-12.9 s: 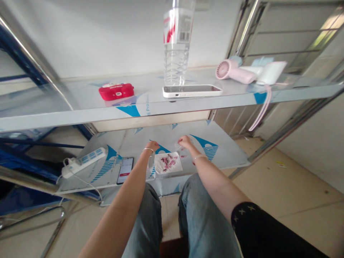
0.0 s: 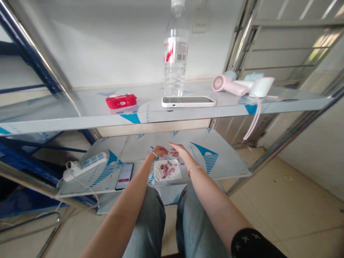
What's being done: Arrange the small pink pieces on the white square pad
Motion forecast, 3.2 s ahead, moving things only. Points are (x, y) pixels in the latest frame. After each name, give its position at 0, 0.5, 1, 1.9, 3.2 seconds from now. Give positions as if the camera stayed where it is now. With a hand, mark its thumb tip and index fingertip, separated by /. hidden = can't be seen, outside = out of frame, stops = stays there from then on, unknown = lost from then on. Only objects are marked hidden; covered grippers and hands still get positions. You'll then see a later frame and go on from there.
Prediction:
left hand: (168, 152)/(168, 153) (163, 158)/(162, 159) (164, 150)/(166, 150) (161, 153)/(161, 153) (164, 152)/(164, 154)

